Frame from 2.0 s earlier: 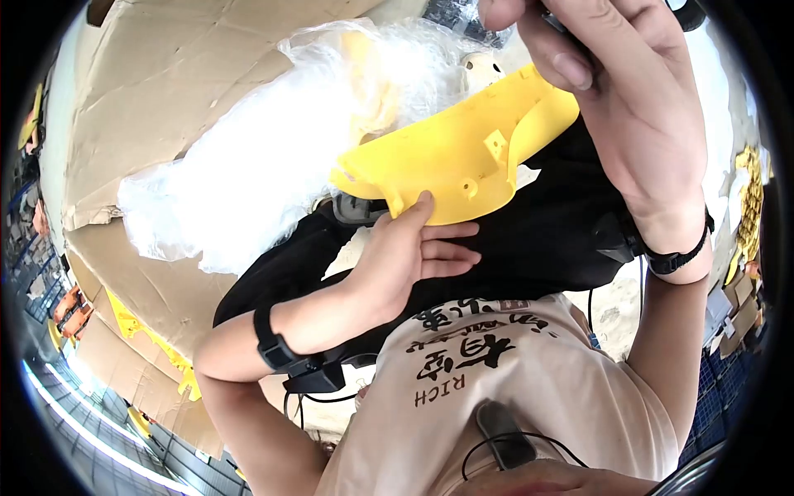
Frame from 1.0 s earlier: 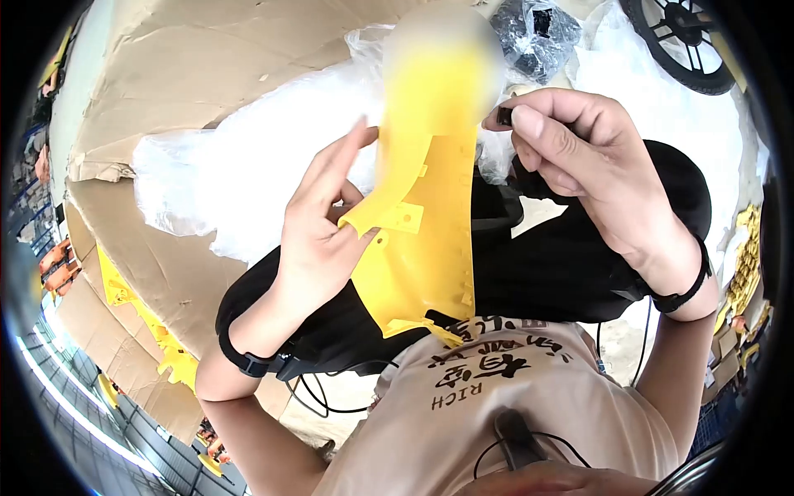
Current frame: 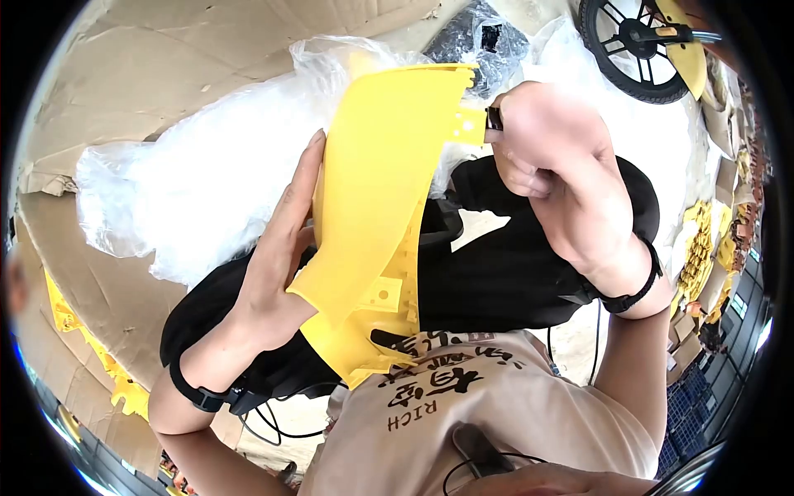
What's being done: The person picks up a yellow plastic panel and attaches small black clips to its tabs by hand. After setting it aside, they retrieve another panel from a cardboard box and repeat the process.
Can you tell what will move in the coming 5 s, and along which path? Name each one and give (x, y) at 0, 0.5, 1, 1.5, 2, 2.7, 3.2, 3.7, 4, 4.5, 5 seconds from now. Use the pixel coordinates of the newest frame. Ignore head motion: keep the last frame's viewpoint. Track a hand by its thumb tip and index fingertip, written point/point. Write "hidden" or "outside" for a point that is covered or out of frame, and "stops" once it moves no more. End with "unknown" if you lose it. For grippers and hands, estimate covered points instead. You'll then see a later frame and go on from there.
yellow plastic panel: (375, 217) (374, 215) (375, 213) (379, 212) (364, 218) (319, 202) (323, 203) (325, 206) (315, 203) (312, 195) (326, 199)
small black clip: (494, 119) (484, 131) (482, 128) (468, 120) (459, 104) (364, 47) (368, 48) (374, 54) (376, 59) (403, 52) (429, 67)
small black clip: hidden hidden hidden hidden hidden hidden hidden hidden hidden (402, 230) (398, 254)
handful of black clips: hidden hidden hidden hidden (490, 158) (469, 191) (478, 194) (453, 195) (437, 196) (438, 219) hidden
left hand: (352, 256)/(316, 133) (353, 260)/(317, 135) (350, 264)/(320, 138) (365, 260)/(326, 131) (350, 254)/(313, 127) (288, 239)/(260, 121) (295, 226)/(267, 120) (298, 226)/(273, 125) (304, 225)/(267, 123) (305, 220)/(232, 127) (315, 224)/(248, 128)
right hand: (520, 109)/(504, 135) (508, 114)/(496, 143) (505, 113)/(500, 149) (497, 102)/(485, 137) (492, 97)/(422, 126) (477, 145)/(424, 164) (470, 156)/(417, 139) (460, 143)/(412, 149) (452, 162)/(415, 188) (413, 240)/(392, 219) (409, 266)/(402, 254)

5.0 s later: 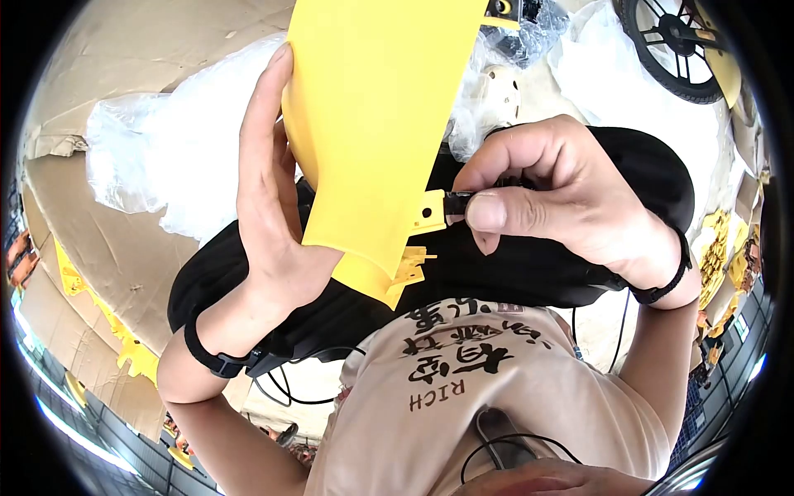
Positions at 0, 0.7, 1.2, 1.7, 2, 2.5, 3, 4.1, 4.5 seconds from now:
yellow plastic panel: (372, 136) (413, 143) (387, 146) (339, 121) (351, 125) (348, 118) (319, 198) (385, 156) (370, 149)
small black clip: (501, 7) (542, 58) (505, 11) outside (333, 2) (336, 5) (335, 10) (393, 28) (391, 17)
small black clip: (457, 203) (445, 216) (437, 225) (273, 144) (291, 161) (295, 158) (290, 151) (350, 157) (347, 152)
left hand: (357, 164)/(285, 53) (388, 177)/(316, 64) (387, 178)/(312, 56) (365, 139)/(317, 78) (391, 137)/(344, 85) (387, 133)/(350, 91) (309, 165)/(289, 108) (361, 165)/(309, 77) (344, 163)/(304, 74)
right hand: (472, 217)/(457, 204) (460, 233)/(465, 233) (466, 214)/(432, 229) (555, 397)/(493, 422) (556, 434)/(482, 462) (554, 447)/(465, 472) (579, 146)/(514, 151) (636, 427)/(567, 466) (640, 357)/(649, 385)

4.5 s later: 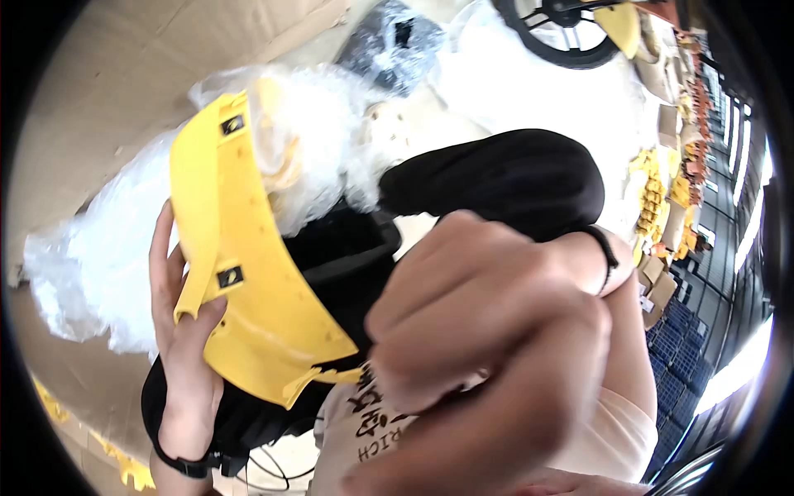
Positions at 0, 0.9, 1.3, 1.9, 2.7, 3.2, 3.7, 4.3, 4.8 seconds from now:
yellow plastic panel: (248, 267) (248, 289) (244, 291) (240, 292) (239, 289) (250, 295) (262, 300) (270, 299) (278, 302)
small black clip: (232, 125) (209, 134) (192, 136) (183, 142) (170, 141) (188, 147) (205, 152) (208, 162) (222, 165)
small black clip: (230, 277) (209, 220) (203, 209) (194, 205) (183, 190) (198, 192) (213, 195) (213, 195) (227, 200)
small black clip: hidden hidden hidden hidden (315, 247) (321, 293) (311, 283) (304, 288) (295, 306)
handful of black clips: hidden (326, 270) (306, 272) (344, 267) hidden hidden hidden hidden (317, 283)
left hand: (225, 297)/(177, 203) (200, 274)/(204, 225) (188, 275)/(207, 226) (182, 264)/(208, 229) (170, 255)/(203, 230) unknown
right hand: (490, 454)/(478, 493) (346, 291)/(289, 268) (317, 296)/(284, 258) (328, 221)/(298, 253) (327, 248)/(287, 232) (313, 277)/(290, 270) (315, 281)/(287, 270) (305, 272)/(293, 272) (303, 301)/(294, 290)

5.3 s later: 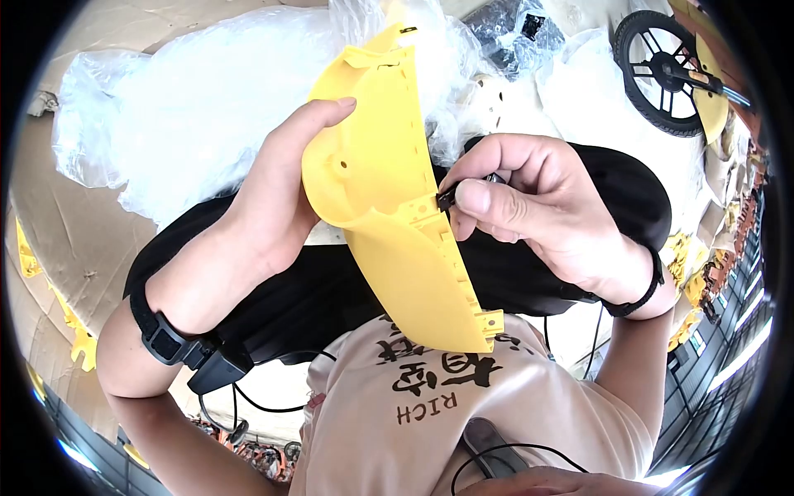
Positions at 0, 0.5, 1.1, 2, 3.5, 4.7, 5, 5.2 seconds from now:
yellow plastic panel: (387, 198) (392, 202) (389, 208) (370, 182) (397, 199) stops
small black clip: (408, 30) (416, 32) (412, 39) (361, 4) (450, 5) (443, 11) outside outside
small black clip: (388, 66) (391, 68) (394, 75) (333, 44) (405, 60) (408, 63) (398, 53) (411, 51)
small black clip: (447, 197) (439, 206) (418, 228) (381, 182) (411, 262) (415, 259) (410, 256) (414, 280)
handful of black clips: (494, 179) (492, 188) (485, 207) hidden (515, 203) (515, 196) (536, 161) (547, 168)
left hand: (346, 93)/(380, 112) (350, 98)/(383, 116) (350, 107)/(390, 123) (300, 84)/(342, 94) (347, 94)/(411, 129) (356, 102)/(402, 119) (351, 96)/(400, 115) (350, 91)/(407, 112)
right hand: (472, 183)/(449, 188) (460, 205)/(462, 210) (441, 229)/(449, 228) (505, 171)/(453, 156) (530, 131)/(465, 149) (522, 139)/(449, 150) (486, 174)/(470, 129) (492, 185)/(490, 146)

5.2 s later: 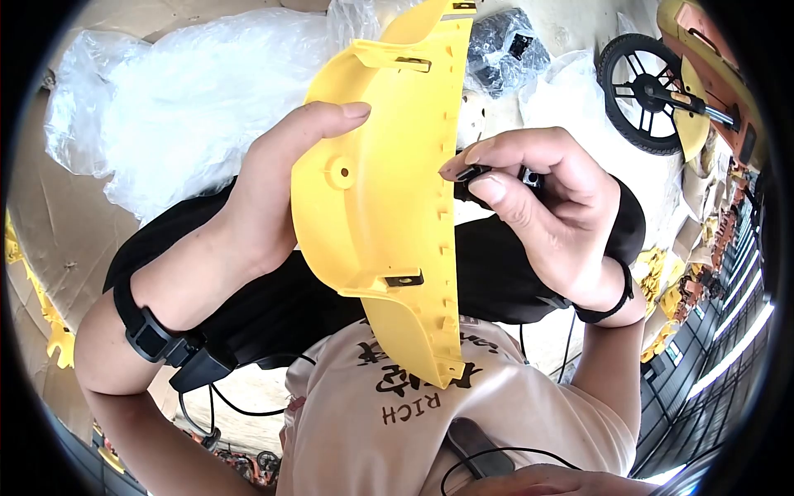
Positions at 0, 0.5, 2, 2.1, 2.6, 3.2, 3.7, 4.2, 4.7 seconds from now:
yellow plastic panel: (391, 198) (397, 204) (409, 210) (386, 188) (319, 151) (331, 163) (333, 162) (333, 153) (339, 155)
small black clip: (464, 6) (484, 14) hidden hidden hidden hidden hidden hidden hidden
small black clip: (413, 64) (429, 75) (420, 37) (359, 12) (258, 27) (281, 34) (283, 34) hidden hidden
small black clip: (403, 280) (408, 295) (395, 304) (352, 251) (268, 126) (303, 134) (314, 135) (325, 131) (321, 132)
small black clip: (471, 174) (462, 174) (461, 156) (491, 162) (506, 218) (448, 226) (441, 229) (427, 232) (449, 260)
handful of black clips: (531, 179) (521, 171) (490, 198) (513, 207) (508, 209) (503, 211) (490, 218) (480, 223) hidden
left hand: (355, 97)/(402, 121) (374, 103)/(412, 125) (374, 104)/(426, 125) (319, 64)/(384, 86) (243, 66)/(278, 76) (260, 76)/(290, 84) (258, 76)/(286, 83) (262, 72)/(279, 72) (260, 76)/(298, 83)
right hand: (480, 192)/(481, 157) (470, 182)/(469, 159) (488, 133)/(448, 136) (518, 150)/(476, 147) (540, 210)/(514, 199) (467, 226)/(455, 210) (457, 236)/(445, 203) (448, 224)/(429, 194) (473, 247)/(431, 235)

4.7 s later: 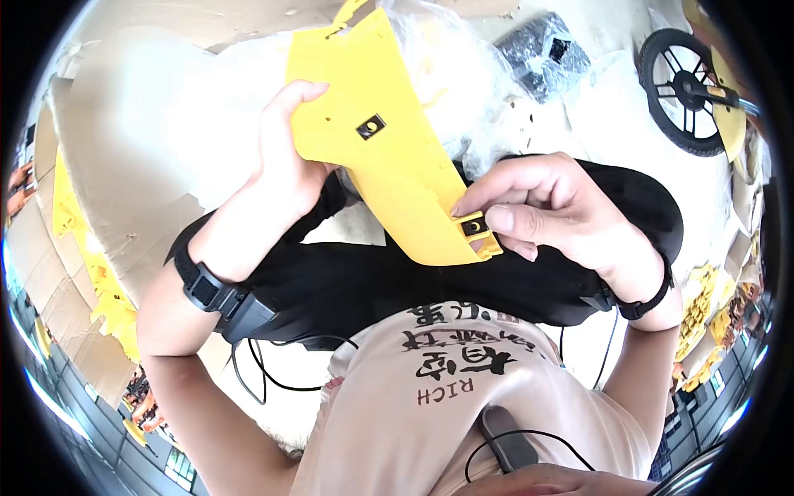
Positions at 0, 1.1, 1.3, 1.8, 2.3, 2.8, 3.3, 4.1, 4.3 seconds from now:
yellow plastic panel: (387, 146) (228, 195) (23, 270) (54, 272) hidden hidden hidden hidden hidden
small black clip: (371, 126) (214, 171) (45, 313) hidden hidden hidden hidden hidden hidden
small black clip: (474, 226) (436, 291) hidden hidden hidden hidden hidden hidden hidden
handful of black clips: hidden (538, 189) (526, 150) (577, 120) (619, 96) (652, 78) (662, 129) (658, 133) (659, 138)
clear plastic bag: (453, 81) (453, 81) (453, 81) (453, 81) (453, 81) (453, 81) (398, 96) (130, 91) (111, 93)
left hand: (317, 80)/(351, 86) (117, 201)/(169, 122) (37, 329)/(23, 280) (61, 273)/(57, 267) unknown
right hand: (494, 213)/(459, 205) (538, 179)/(497, 140) (535, 137)/(499, 107) (503, 108)/(475, 97) (519, 107)/(478, 70) (665, 78)/(631, 34) (673, 131)/(652, 92) (662, 124)/(636, 90) (662, 128)/(636, 96)

